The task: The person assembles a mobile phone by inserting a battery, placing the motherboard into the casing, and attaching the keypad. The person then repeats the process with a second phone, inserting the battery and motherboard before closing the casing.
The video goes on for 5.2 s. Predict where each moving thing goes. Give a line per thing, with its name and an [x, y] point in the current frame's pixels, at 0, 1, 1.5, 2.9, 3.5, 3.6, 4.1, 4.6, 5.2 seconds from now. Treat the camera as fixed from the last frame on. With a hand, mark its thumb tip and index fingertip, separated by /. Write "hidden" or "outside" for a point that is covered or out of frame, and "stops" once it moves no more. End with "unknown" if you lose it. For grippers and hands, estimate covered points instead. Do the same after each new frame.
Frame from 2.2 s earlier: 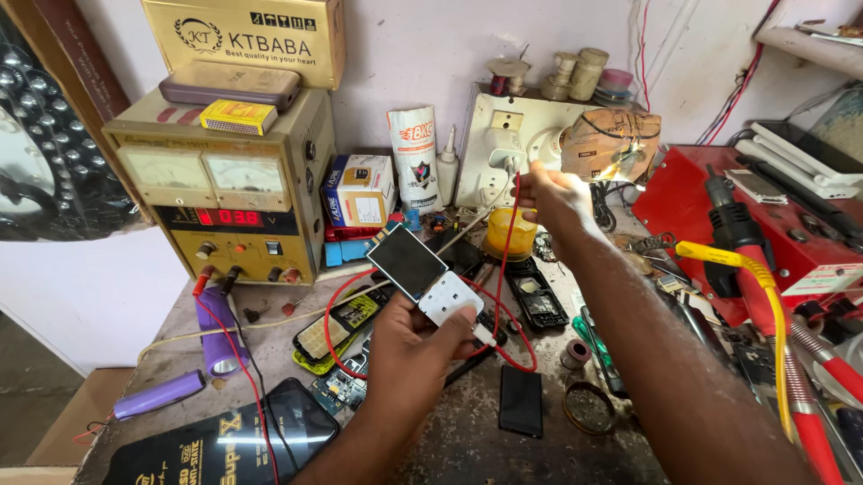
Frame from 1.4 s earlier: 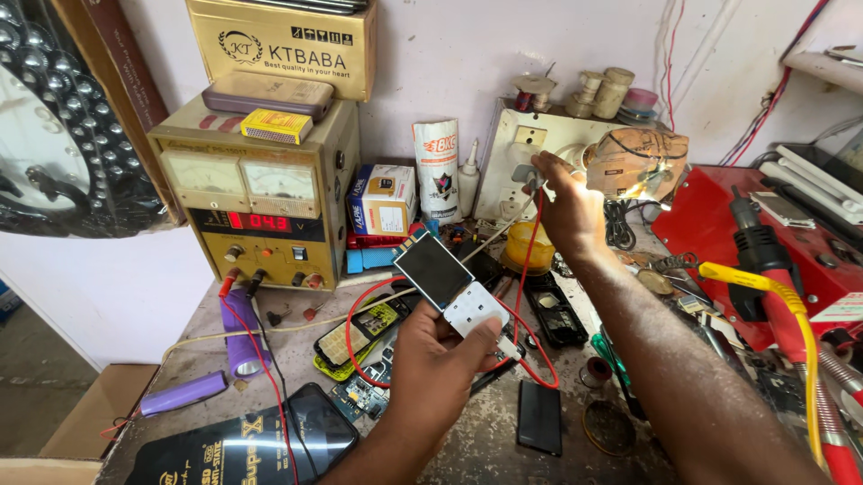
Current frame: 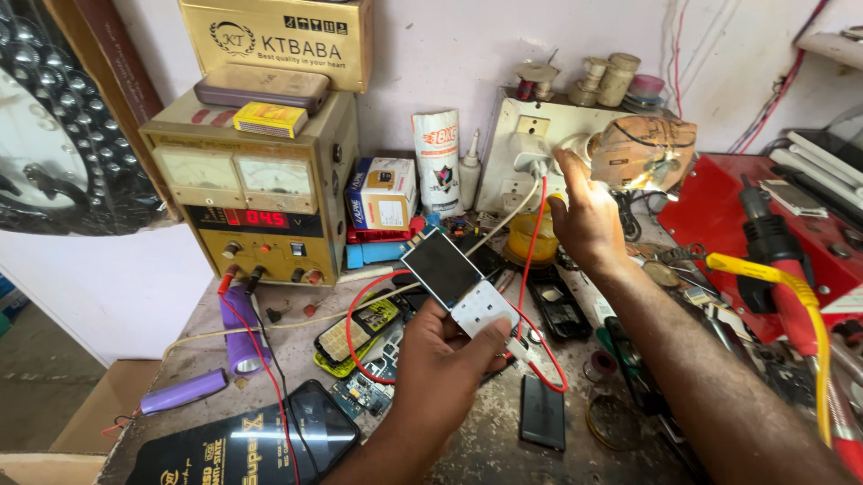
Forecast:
phone motherboard with screen: [462, 287] [487, 307] [510, 328] [495, 399] [490, 394] [492, 397] [502, 407] [502, 363] [486, 331]
red USB charging cable: [525, 276] [533, 300] [536, 293] [576, 405] [570, 409] [572, 403] [588, 400] [581, 343] [528, 310]
left hand: [502, 323]/[490, 310] [521, 353]/[514, 336] [541, 368]/[535, 359] [527, 447]/[523, 433] [521, 442]/[513, 424] [524, 442]/[514, 425] [528, 453]/[527, 436] [536, 406]/[533, 396] [523, 360]/[522, 357]
right hand: [553, 203]/[562, 154] [743, 453]/[750, 431] [549, 419]/[572, 394] outside/[557, 471] [540, 484]/[549, 469] [539, 482]/[551, 469] outside/[557, 481] [541, 445]/[551, 435] [528, 397]/[535, 383]

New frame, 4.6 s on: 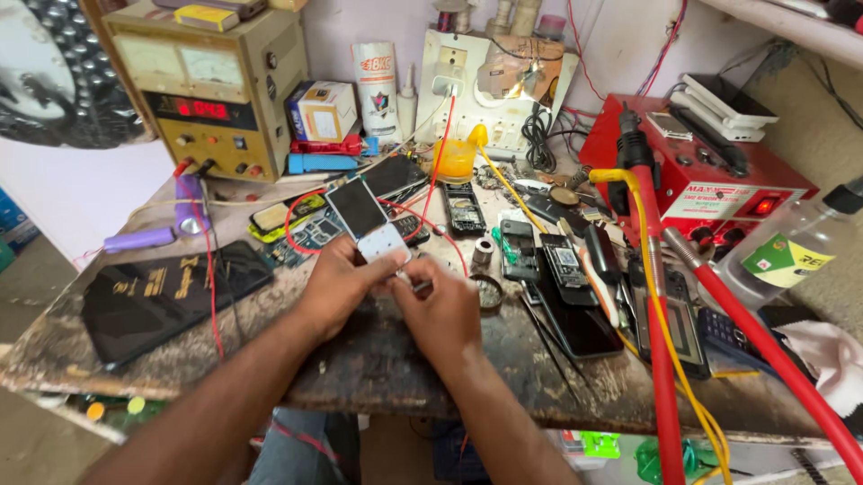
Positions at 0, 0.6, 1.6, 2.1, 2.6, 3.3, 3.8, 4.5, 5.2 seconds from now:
phone motherboard with screen: [369, 225] [364, 207] [377, 196] [369, 202] [365, 206] [367, 206] [364, 198] [367, 204] [373, 205]
red USB charging cable: [427, 202] [395, 186] [409, 175] [413, 181] [408, 193] stops
left hand: [397, 257]/[398, 254] [392, 226]/[396, 229] [407, 221]/[414, 221] [399, 221]/[407, 206] [402, 225]/[409, 226] [401, 221]/[414, 217] [396, 212]/[407, 205] [401, 218]/[411, 206] [404, 231]/[413, 213]
right hand: [394, 281]/[405, 275] [391, 251]/[401, 244] [422, 236]/[428, 221] [415, 241]/[424, 226] [416, 250]/[425, 233] [421, 250]/[431, 233] [421, 245]/[427, 226] [424, 248]/[429, 231] [425, 249]/[431, 246]

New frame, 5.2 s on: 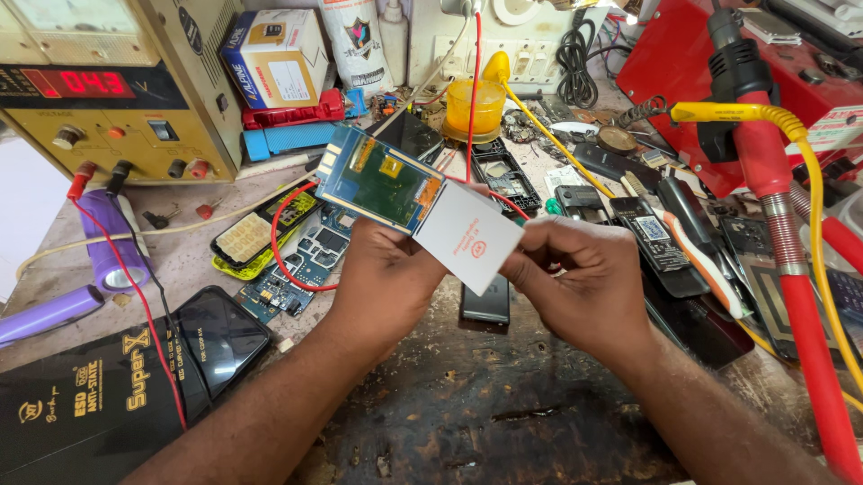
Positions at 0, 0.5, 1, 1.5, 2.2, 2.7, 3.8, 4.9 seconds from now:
phone motherboard with screen: [418, 202] [400, 194] [335, 170] [397, 199] [349, 178] [354, 185] [360, 191] [439, 212]
red USB charging cable: [469, 164] [476, 189] [478, 217] [309, 164] stops
black front phone casing with keypad: hidden hidden [432, 245] [432, 245] [432, 245] [432, 245] [500, 238] [444, 208]
left hand: [473, 239]/[482, 208] [431, 184]/[448, 190] [367, 157]/[367, 146] [381, 156]/[416, 163] [348, 133]/[376, 128] [356, 146]/[362, 141] [315, 138]/[362, 135] [441, 194]/[434, 150]
right hand: [500, 258]/[506, 251] [476, 268]/[476, 251] [442, 329]/[433, 299] [619, 160]/[610, 162] [629, 164]/[619, 154] [507, 257]/[500, 248] [554, 256]/[529, 216] [466, 250]/[459, 188]

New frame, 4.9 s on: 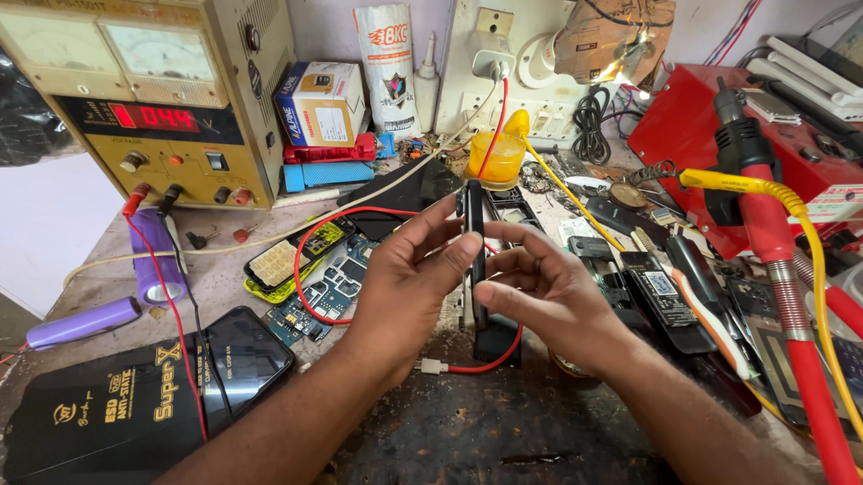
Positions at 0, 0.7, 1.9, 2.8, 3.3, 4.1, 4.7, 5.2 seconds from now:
phone motherboard with screen: [467, 256] [470, 285] [484, 268] [511, 269] [510, 255] [487, 285] [472, 281] [474, 275]
black front phone casing with keypad: [477, 256] [487, 272] [455, 271] [417, 309] [423, 309] [460, 312] [479, 303] [476, 286]
left hand: [471, 241]/[465, 201] [467, 266]/[419, 193] [460, 229]/[441, 204] [448, 227]/[453, 235] [386, 203]/[433, 230] [419, 213]/[446, 254] [421, 216]/[457, 221] [424, 218]/[453, 192]
right hand: [488, 292]/[484, 234] [508, 284]/[468, 259] [506, 273]/[481, 273] [533, 258]/[505, 262] [545, 235]/[510, 256] [508, 267]/[483, 289] [487, 306]/[457, 262] [468, 339]/[473, 251]

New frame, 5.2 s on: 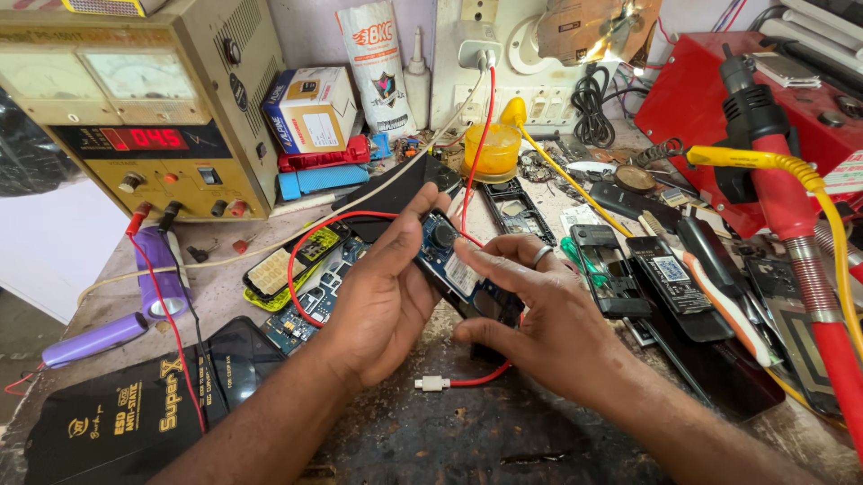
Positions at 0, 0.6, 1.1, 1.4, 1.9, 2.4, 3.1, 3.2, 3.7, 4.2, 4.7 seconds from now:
phone motherboard with screen: [462, 273] [468, 261] [452, 233] [455, 233] [472, 248] [490, 235] [494, 263] [484, 256] [486, 251] [484, 251] [481, 261]
black front phone casing with keypad: [452, 286] [465, 266] [456, 237] [458, 237] [473, 252] [493, 239] [489, 273] [480, 264] [486, 256] [483, 257] [481, 268]
left hand: [405, 218]/[437, 189] [462, 256]/[450, 214] [432, 230]/[421, 194] [448, 246]/[424, 201] [468, 262]/[445, 210] [445, 242]/[445, 187] [438, 241]/[447, 198] [438, 247]/[445, 202] [430, 245]/[441, 200] [427, 245]/[437, 202] [432, 243]/[440, 209]
right hand: [460, 339]/[460, 248] [473, 312]/[501, 214] [515, 271]/[555, 164] [540, 243]/[513, 209] [524, 244]/[509, 230] [504, 266]/[508, 231] [493, 268]/[482, 246] [478, 299]/[475, 246] [471, 316]/[502, 213] [468, 312]/[500, 205] [477, 279]/[482, 227]

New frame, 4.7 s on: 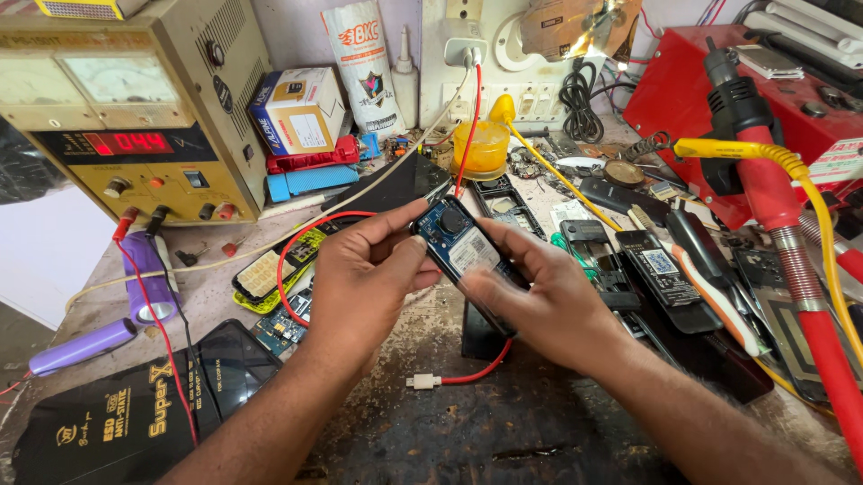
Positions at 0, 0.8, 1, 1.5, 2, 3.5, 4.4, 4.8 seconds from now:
phone motherboard with screen: [469, 259] [475, 264] [476, 262] [438, 243] [444, 245] [459, 257] [442, 246] [442, 250]
black front phone casing with keypad: [469, 265] [477, 270] [479, 268] [441, 247] [445, 249] [448, 268] [440, 256] [442, 259]
black rear phone frame: [597, 259] [597, 259] [597, 259] [599, 269] [546, 201] [444, 255] [433, 249] [436, 253]
left hand: [419, 241]/[428, 208] [460, 251]/[438, 271] [455, 260]/[458, 237] [440, 250]/[450, 228] [444, 252]/[442, 215] [446, 244]/[455, 221] [390, 200]/[412, 195] [406, 207]/[422, 215]
right hand: [465, 276]/[470, 224] [477, 273]/[470, 252] [476, 269]/[471, 253] [590, 243]/[632, 222] [533, 251]/[567, 170] [446, 318]/[468, 210] [496, 256]/[477, 238] [502, 252]/[476, 232]

